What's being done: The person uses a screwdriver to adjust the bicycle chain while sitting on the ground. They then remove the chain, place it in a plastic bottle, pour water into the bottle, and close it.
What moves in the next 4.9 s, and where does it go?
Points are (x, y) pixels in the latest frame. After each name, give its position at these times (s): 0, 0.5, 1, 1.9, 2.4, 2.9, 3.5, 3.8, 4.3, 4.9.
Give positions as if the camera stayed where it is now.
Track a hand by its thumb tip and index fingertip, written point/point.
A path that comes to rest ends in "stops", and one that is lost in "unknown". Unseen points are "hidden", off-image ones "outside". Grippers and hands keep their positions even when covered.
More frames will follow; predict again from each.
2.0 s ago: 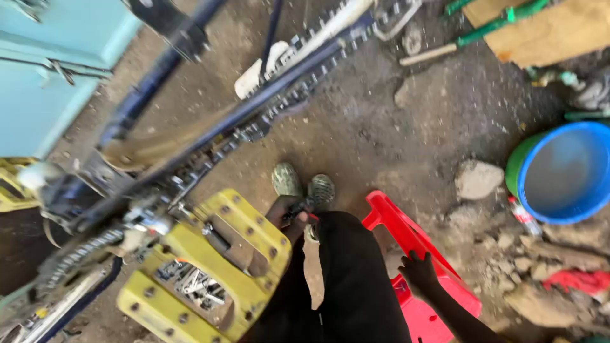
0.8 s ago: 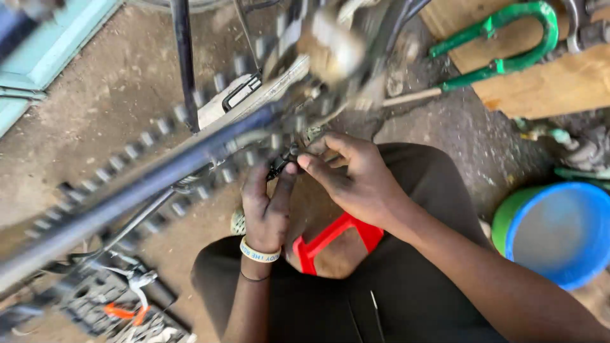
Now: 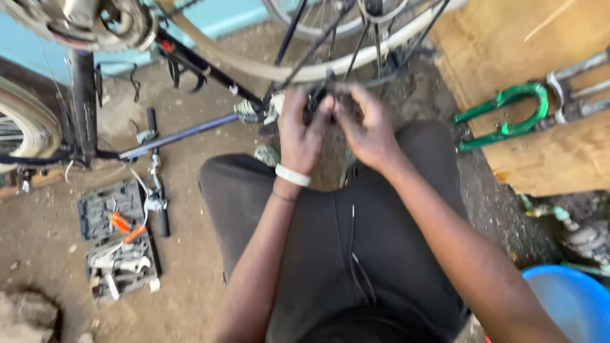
black chain breaker tool: (320, 95) (347, 59) (383, 52) outside outside outside outside outside outside outside
bicycle chain: (227, 44) (227, 44) outside outside outside outside outside outside (250, 18) (258, 35)
left hand: (331, 98)/(324, 85) (350, 73)/(347, 44) outside outside outside outside outside outside outside outside
right hand: (335, 104)/(327, 95) (356, 63)/(347, 42) (375, 57)/(372, 52) outside outside outside outside outside outside outside

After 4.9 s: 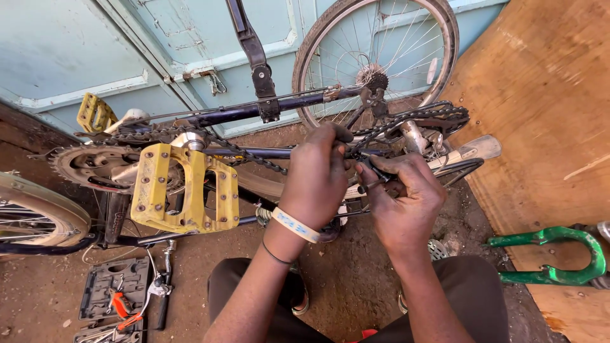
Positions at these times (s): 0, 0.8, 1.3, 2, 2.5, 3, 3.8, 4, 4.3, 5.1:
black chain breaker tool: (372, 169) (362, 160) (362, 158) (364, 154) (368, 155) (368, 158) (368, 157) (373, 152) (377, 137) (382, 135)
bicycle chain: (284, 171) (272, 165) (276, 163) (275, 155) (278, 153) (284, 160) (280, 152) (280, 148) (278, 133) (291, 124)
left hand: (337, 146)/(349, 139) (340, 150)/(338, 136) (343, 150)/(347, 144) (348, 151)/(353, 134) (348, 152)/(354, 130) (337, 172)/(352, 130) (345, 159)/(352, 143) (349, 153)/(361, 124) (358, 139)/(358, 123) (381, 115)/(377, 137)
right hand: (363, 163)/(377, 156) (359, 155)/(372, 159) (360, 158)/(373, 167) (382, 161)/(401, 144) (381, 194)/(406, 163) (365, 200)/(391, 163) (359, 207)/(382, 202) (364, 190)/(387, 157) (371, 145)/(385, 122) (393, 153)/(393, 124)

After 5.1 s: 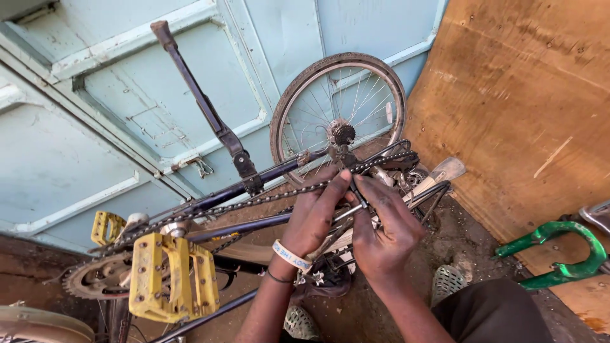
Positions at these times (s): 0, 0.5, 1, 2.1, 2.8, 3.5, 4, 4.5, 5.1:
black chain breaker tool: (355, 189) (348, 201) (353, 211) (355, 213) (356, 212) (356, 208) (361, 208) (362, 211) (360, 205)
bicycle chain: (276, 197) (277, 211) (281, 221) (287, 223) (290, 222) (289, 221) (288, 226) (288, 232) (289, 224)
left hand: (349, 173)/(352, 191) (343, 195)/(346, 208) (339, 200)/(361, 197) (342, 203)/(362, 200) (343, 206)/(361, 198) (347, 202)/(369, 195) (347, 202)/(362, 189) (345, 203)/(367, 196) (343, 197)/(363, 188)
right hand: (368, 201)/(359, 179) (356, 217)/(356, 210) (382, 229)/(400, 203) (361, 266)/(387, 217) (370, 243)/(370, 239) (366, 226)/(371, 216) (356, 234)/(373, 216) (377, 218)/(367, 238) (362, 238)/(373, 212)

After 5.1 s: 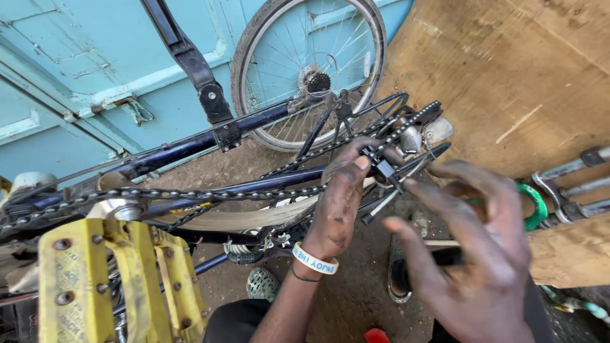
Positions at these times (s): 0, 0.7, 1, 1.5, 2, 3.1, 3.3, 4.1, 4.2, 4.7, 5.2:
black chain breaker tool: (384, 170) (384, 177) (385, 180) (392, 178) (381, 170) (389, 178) (390, 180) (382, 179) (381, 180) (378, 178) (381, 182)
bicycle chain: (284, 193) (285, 201) (288, 215) (301, 208) (282, 205) (286, 211) (284, 213) (283, 207) (285, 208) (283, 202) (284, 207)
left hand: (363, 159)/(386, 148) (363, 169)/(384, 157) (363, 176)/(382, 159) (354, 242)/(379, 171) (352, 161)/(370, 147) (368, 169)/(393, 166) (370, 172)/(395, 169) (361, 171)/(385, 164) (362, 173)/(387, 167) (357, 171)/(384, 160) (359, 176)/(383, 162)
right hand: (396, 215)/(415, 181) (392, 203)/(402, 201) (435, 175)/(430, 212) (432, 184)/(473, 150) (389, 201)/(401, 168) (414, 204)/(399, 226) (420, 196)/(390, 228) (383, 201)/(401, 193) (399, 195)/(403, 206) (407, 203)/(395, 197) (396, 199)/(398, 251)

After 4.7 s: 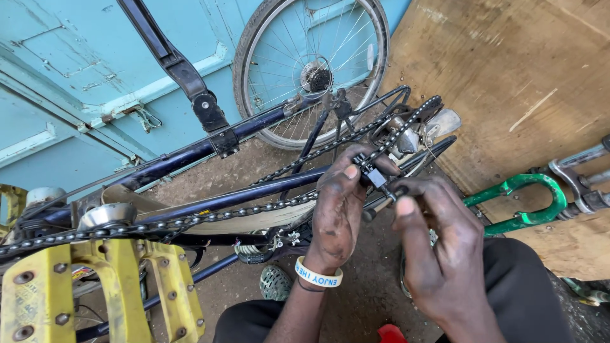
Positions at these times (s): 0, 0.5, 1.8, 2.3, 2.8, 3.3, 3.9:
bicycle chain: (281, 205) (282, 210) (281, 221) (276, 207) (278, 221) (280, 209) (274, 210)
left hand: (354, 171)/(382, 158) (355, 177)/(381, 161) (363, 177)/(383, 166) (352, 171)/(380, 167) (362, 178)/(386, 165) (354, 173)/(380, 167) (356, 173)/(387, 170)
right hand: (405, 202)/(395, 196) (394, 199)/(399, 250) (409, 188)/(374, 213) (396, 208)/(399, 187) (396, 179)/(380, 165) (377, 207)/(384, 201) (401, 206)/(411, 187)

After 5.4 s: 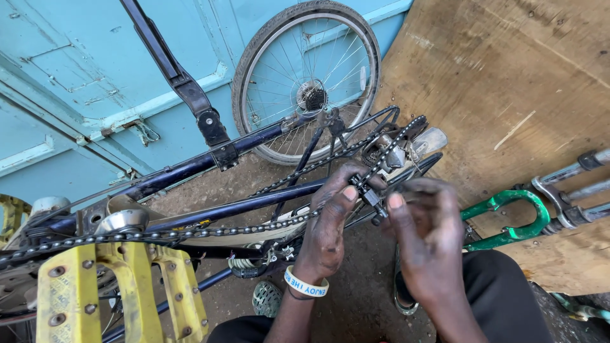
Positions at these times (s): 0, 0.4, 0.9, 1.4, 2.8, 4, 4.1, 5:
black chain breaker tool: (370, 197) (370, 196) (374, 210) (369, 199) (368, 196) (365, 194) (364, 194) (364, 189)
bicycle chain: (281, 224) (281, 224) (285, 237) (280, 227) (275, 225) (272, 214) stops
left hand: (351, 191)/(376, 186) (351, 189)/(376, 182) (354, 206)/(377, 197) (350, 193)/(371, 182) (347, 191)/(372, 182) (339, 191)/(367, 176) (343, 186)/(373, 184) (343, 181)/(380, 182)
right hand: (393, 199)/(407, 188) (361, 219)/(390, 210) (397, 206)/(368, 246) (375, 225)/(388, 210) (373, 219)/(368, 191) (351, 273)/(345, 234) (354, 257)/(345, 228) (375, 268)/(382, 195)

